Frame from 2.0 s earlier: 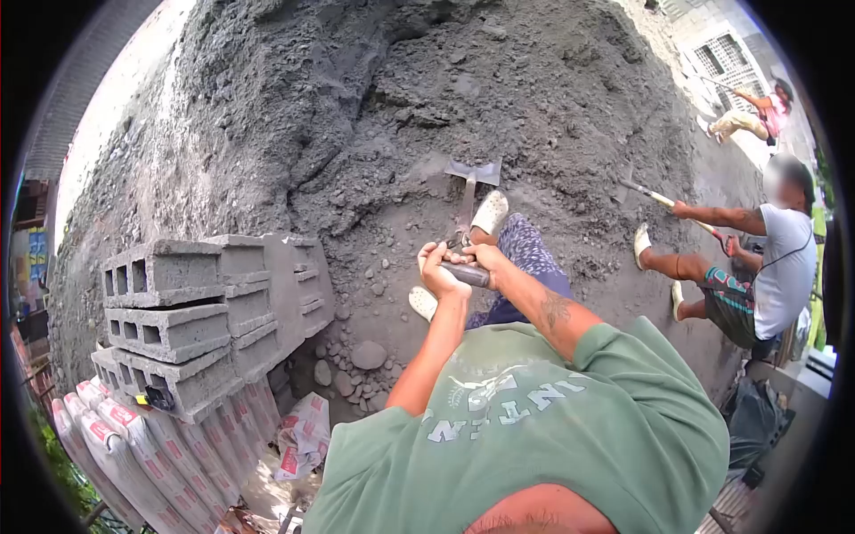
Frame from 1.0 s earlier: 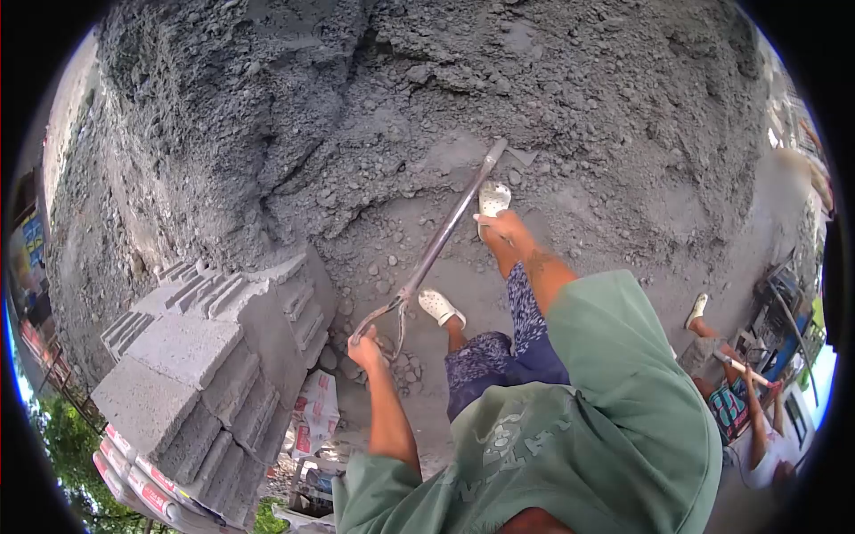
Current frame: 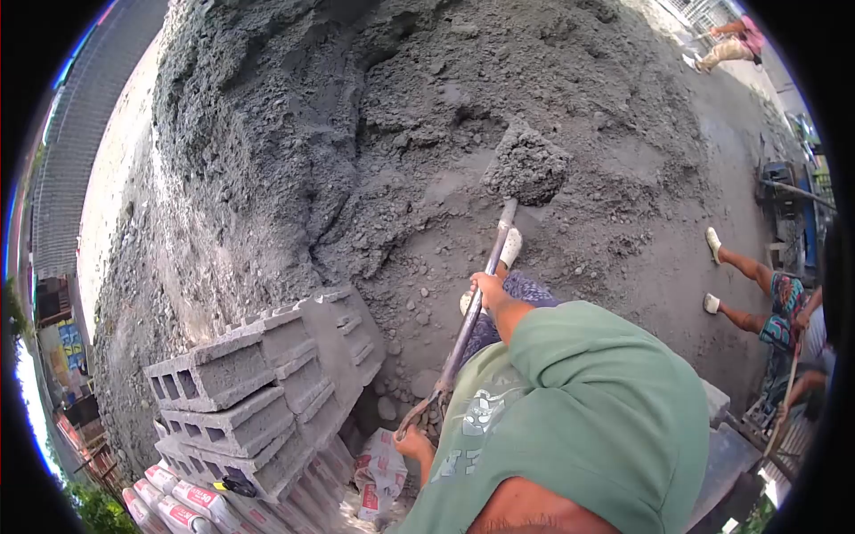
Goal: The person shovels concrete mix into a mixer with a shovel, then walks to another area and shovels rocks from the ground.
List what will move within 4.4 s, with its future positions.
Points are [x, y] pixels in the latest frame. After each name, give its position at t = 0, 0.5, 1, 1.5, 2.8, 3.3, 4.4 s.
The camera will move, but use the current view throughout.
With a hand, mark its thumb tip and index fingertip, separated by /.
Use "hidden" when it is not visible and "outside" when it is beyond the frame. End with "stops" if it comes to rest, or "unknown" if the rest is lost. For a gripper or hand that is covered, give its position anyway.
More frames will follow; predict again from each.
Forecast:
metal shovel with D-handle: [489, 270] [533, 355] [701, 463] [697, 511] [512, 356] [482, 324] [454, 269]
left hand: [414, 425]/[407, 425] [394, 460]/[390, 459] [651, 432]/[650, 429] [660, 494]/[664, 492] [506, 383]/[495, 382] [472, 360]/[461, 359] [441, 350]/[439, 353]
right hand: [471, 277]/[474, 278] [509, 351]/[509, 353] [715, 452]/[710, 454] [711, 508]/[708, 506] [514, 352]/[514, 361] [480, 332]/[479, 332] [462, 253]/[471, 256]

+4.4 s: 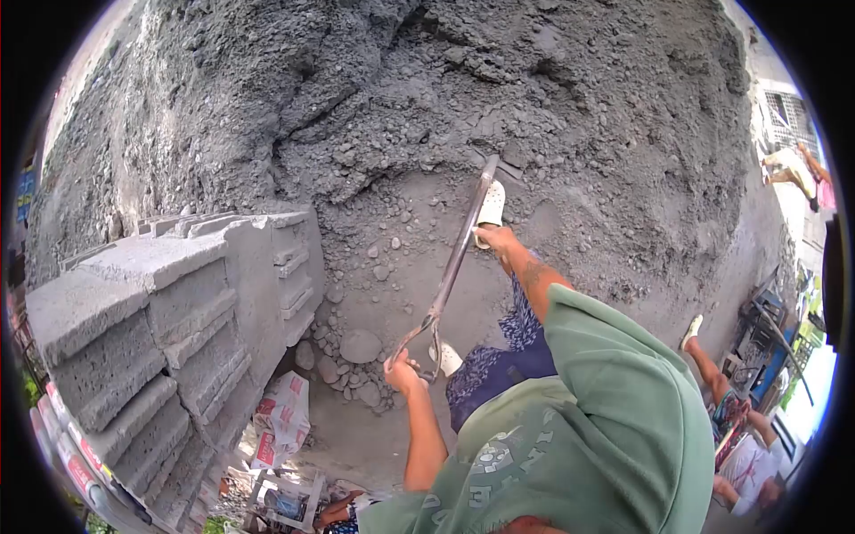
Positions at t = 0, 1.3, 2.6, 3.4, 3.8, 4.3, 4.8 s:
metal shovel with D-handle: [460, 251] [497, 391] [633, 523] [552, 511] [554, 518] [547, 522] [527, 528]
left hand: [404, 351]/[399, 352] [329, 483]/[320, 484] outside/[581, 532] [543, 525]/[556, 510] [549, 527]/[563, 514] [536, 531]/[550, 518] outside/[526, 526]
right hand: [474, 230]/[481, 238] [464, 394]/[465, 396] outside/[632, 533] [463, 485]/[460, 481] [482, 513]/[483, 509] [451, 510]/[451, 508] [479, 520]/[482, 516]

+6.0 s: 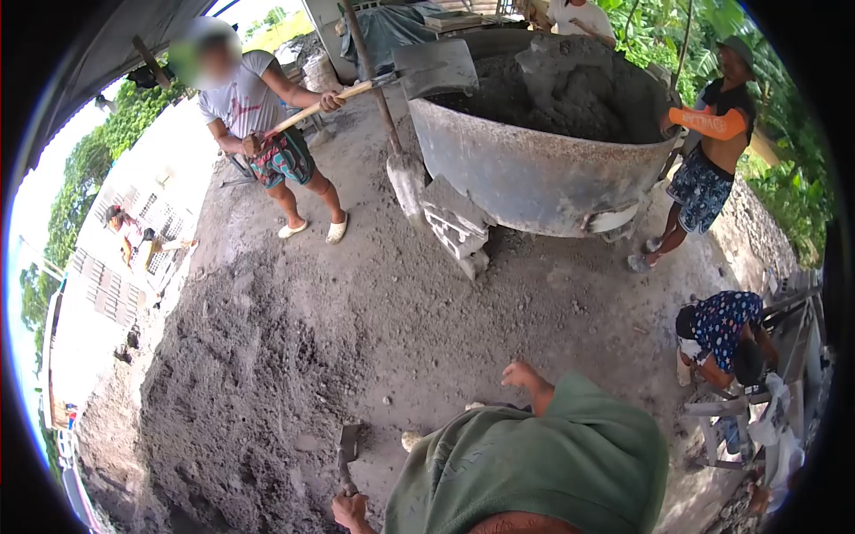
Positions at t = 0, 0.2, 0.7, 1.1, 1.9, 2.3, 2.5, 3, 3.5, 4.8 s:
metal shovel with D-handle: [345, 465] [345, 463] [342, 464] [337, 471] [309, 451] [354, 413] [413, 368] [506, 354] [505, 411] [472, 347]
left hand: [361, 497]/[350, 494] [362, 494]/[351, 491] [366, 495]/[350, 492] [374, 499]/[365, 492] [315, 461]/[315, 465] [375, 434]/[366, 434] [411, 399]/[406, 405] [489, 392]/[486, 397] [532, 491]/[530, 492] [571, 417]/[573, 419]
right hand: [502, 383]/[505, 374] [506, 387]/[508, 377] [308, 348]/[291, 299] [447, 384]/[457, 384] [393, 403]/[396, 395] [452, 394]/[454, 398] [457, 376]/[457, 387] [498, 339]/[500, 346] [499, 414]/[503, 415] [489, 369]/[493, 365]

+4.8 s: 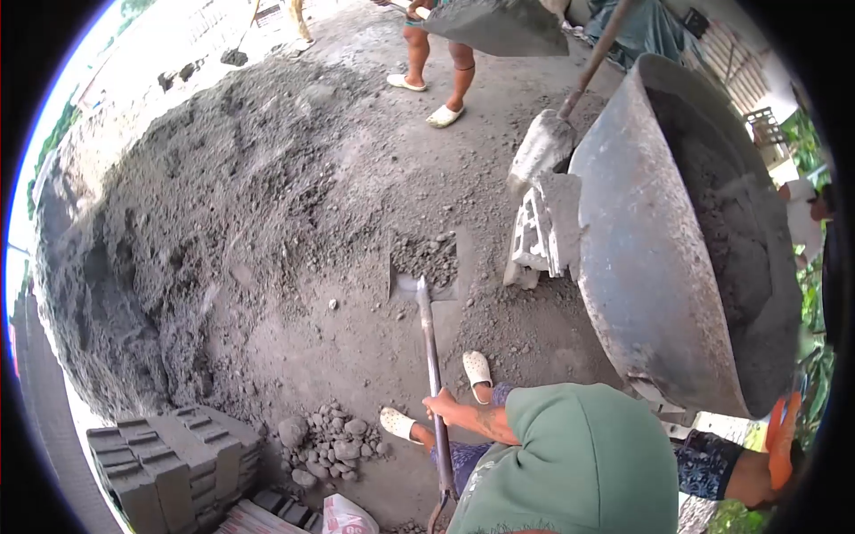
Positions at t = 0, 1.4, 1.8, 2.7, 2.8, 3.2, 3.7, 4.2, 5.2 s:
metal shovel with D-handle: [433, 367] [426, 473] [448, 402] [451, 400] [461, 368] [616, 285] [408, 294] [451, 388] [511, 383]
left hand: [433, 515]/[433, 516] outside [415, 462]/[411, 466] [431, 533]/[431, 533] [428, 520]/[428, 520] [514, 451]/[504, 449] [342, 503]/[339, 502] [381, 405]/[373, 395] [458, 387]/[455, 387]
right hand: [425, 399]/[432, 398] [414, 483]/[416, 484] [446, 381]/[449, 384] [436, 414]/[443, 410] [443, 389]/[451, 382] [613, 226]/[615, 237] [394, 309]/[399, 310] [459, 378]/[456, 382] [520, 375]/[520, 377]

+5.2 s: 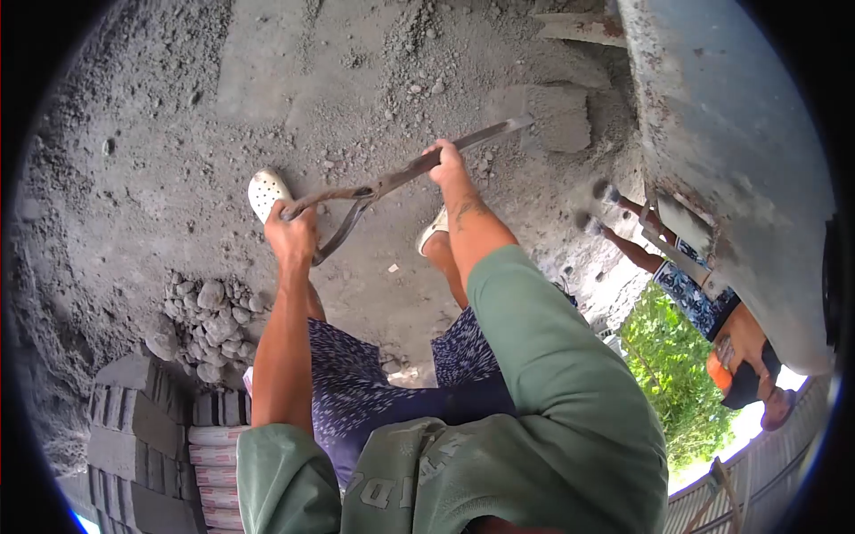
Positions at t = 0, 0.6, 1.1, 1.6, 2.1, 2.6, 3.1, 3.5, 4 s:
metal shovel with D-handle: [425, 164] [276, 423] hidden hidden [303, 359] [498, 237] [553, 165] [467, 169] [312, 309]
left hand: [308, 210]/[302, 211] outside outside outside outside [487, 346]/[456, 347] [534, 198]/[519, 196] [389, 209]/[381, 206] [255, 483]/[254, 481]
right hand: [437, 138]/[437, 142] [255, 439]/[265, 441] unknown

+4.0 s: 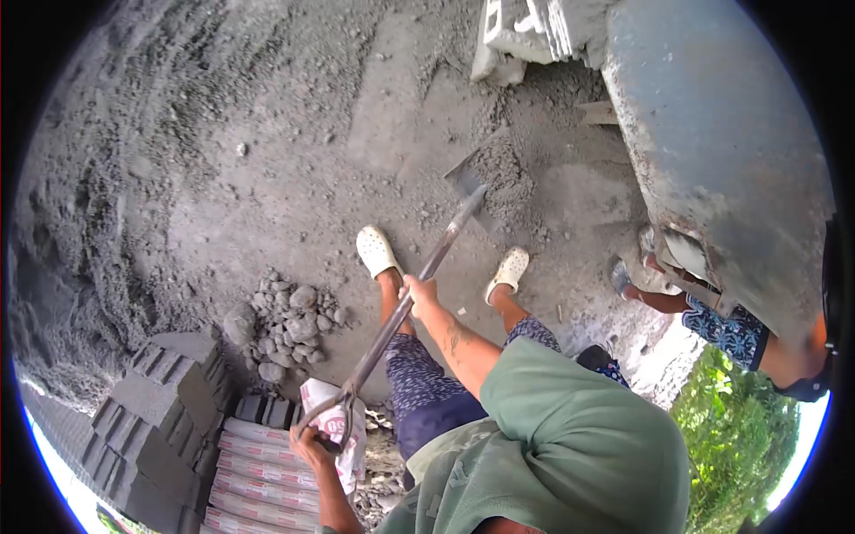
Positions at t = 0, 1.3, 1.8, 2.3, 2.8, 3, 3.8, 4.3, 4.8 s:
metal shovel with D-handle: [412, 294] [356, 308] [490, 139] [562, 189] [475, 243] [422, 287] outside hidden [143, 380]
left hand: [313, 427]/[312, 427] [259, 475]/[257, 474] [430, 100]/[419, 98] [536, 177]/[528, 167] [387, 283]/[385, 278] [319, 384]/[316, 384] outside outside [358, 532]/outside
right hand: [406, 274]/[410, 279] [345, 285]/[348, 289] [504, 121]/[499, 123] [575, 183]/[575, 181] [484, 225]/[487, 227] [418, 272]/[422, 274] outside unknown

